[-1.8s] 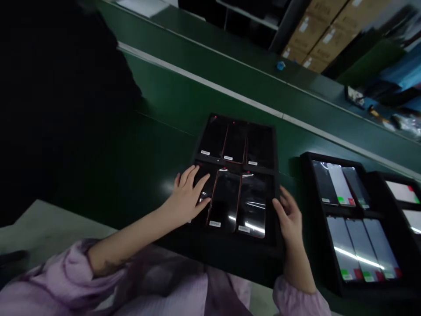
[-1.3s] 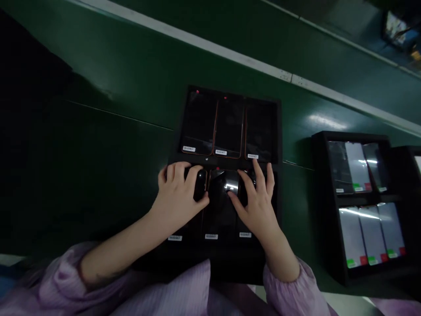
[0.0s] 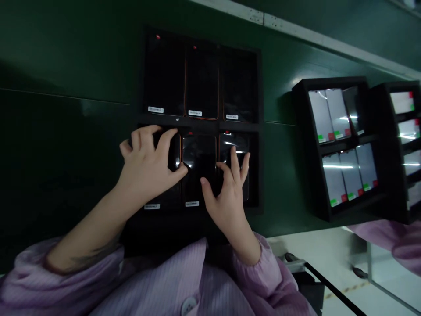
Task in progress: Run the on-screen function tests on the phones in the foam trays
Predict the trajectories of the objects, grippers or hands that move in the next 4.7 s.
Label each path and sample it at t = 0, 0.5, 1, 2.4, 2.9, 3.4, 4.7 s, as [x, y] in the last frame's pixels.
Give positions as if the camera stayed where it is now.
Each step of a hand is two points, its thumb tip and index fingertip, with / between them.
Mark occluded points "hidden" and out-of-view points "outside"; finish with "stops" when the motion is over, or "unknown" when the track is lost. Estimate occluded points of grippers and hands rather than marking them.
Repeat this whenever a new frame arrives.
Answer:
left hand: [180, 157]/[175, 131] [174, 150]/[169, 129] [148, 146]/[153, 134] [157, 177]/[132, 114] unknown
right hand: [202, 176]/[210, 163] [224, 170]/[242, 163] [229, 165]/[239, 163] [237, 173]/[241, 162] [240, 172]/[241, 162] [240, 179]/[241, 165] [215, 206]/[206, 200]

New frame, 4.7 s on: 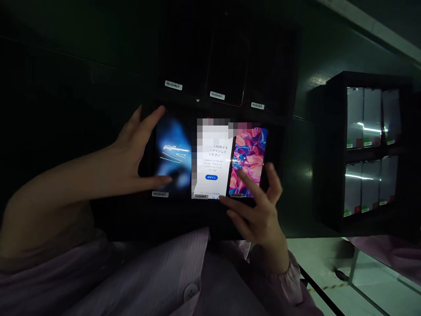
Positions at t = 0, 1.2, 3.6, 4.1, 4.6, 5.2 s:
left hand: [165, 188]/[152, 105] [163, 186]/[148, 112] [175, 190]/[158, 120] [165, 167]/[133, 95] [169, 174]/[134, 90] [174, 175]/[135, 91]
right hand: [229, 203]/[220, 196] [217, 203]/[209, 199] [227, 183]/[222, 168] [206, 181]/[205, 166] [209, 180]/[209, 167] [217, 176]/[216, 166]

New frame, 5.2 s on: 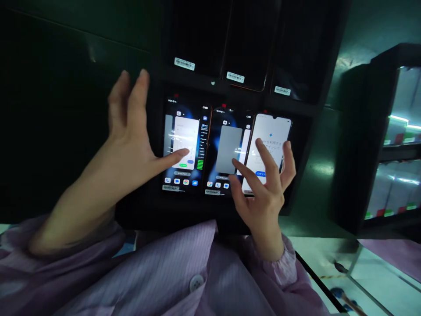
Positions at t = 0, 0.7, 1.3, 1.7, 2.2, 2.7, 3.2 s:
left hand: [185, 171]/[142, 72] [178, 154]/[142, 65] [182, 155]/[145, 63] [179, 147]/[144, 61] [175, 125]/[170, 84] [176, 107]/[179, 99] [164, 103]/[186, 100]
right hand: [232, 173]/[231, 162] [234, 174]/[235, 160] [235, 174]/[235, 159] [211, 196]/[207, 183] [214, 179]/[211, 163] [223, 161]/[221, 146] [188, 185]/[198, 151]

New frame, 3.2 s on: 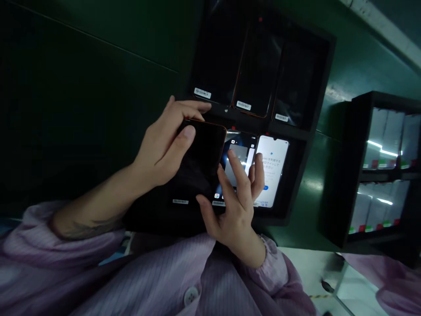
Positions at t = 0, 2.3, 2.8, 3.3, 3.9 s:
orange-edged Blackview phone: [197, 162] hidden hidden hidden [164, 127]
right hand: [201, 194]/[213, 165] [280, 196]/[275, 185] [268, 191]/[263, 183] [234, 188]/[232, 178] [227, 188]/[227, 176]

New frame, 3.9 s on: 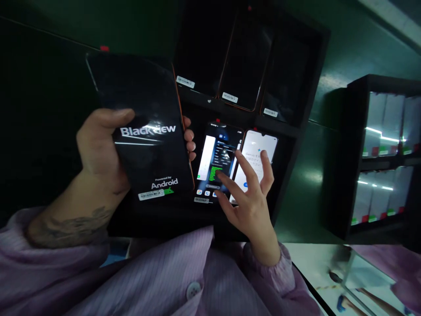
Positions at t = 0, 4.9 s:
right hand: [220, 186]/[218, 173] [220, 195]/[211, 195]

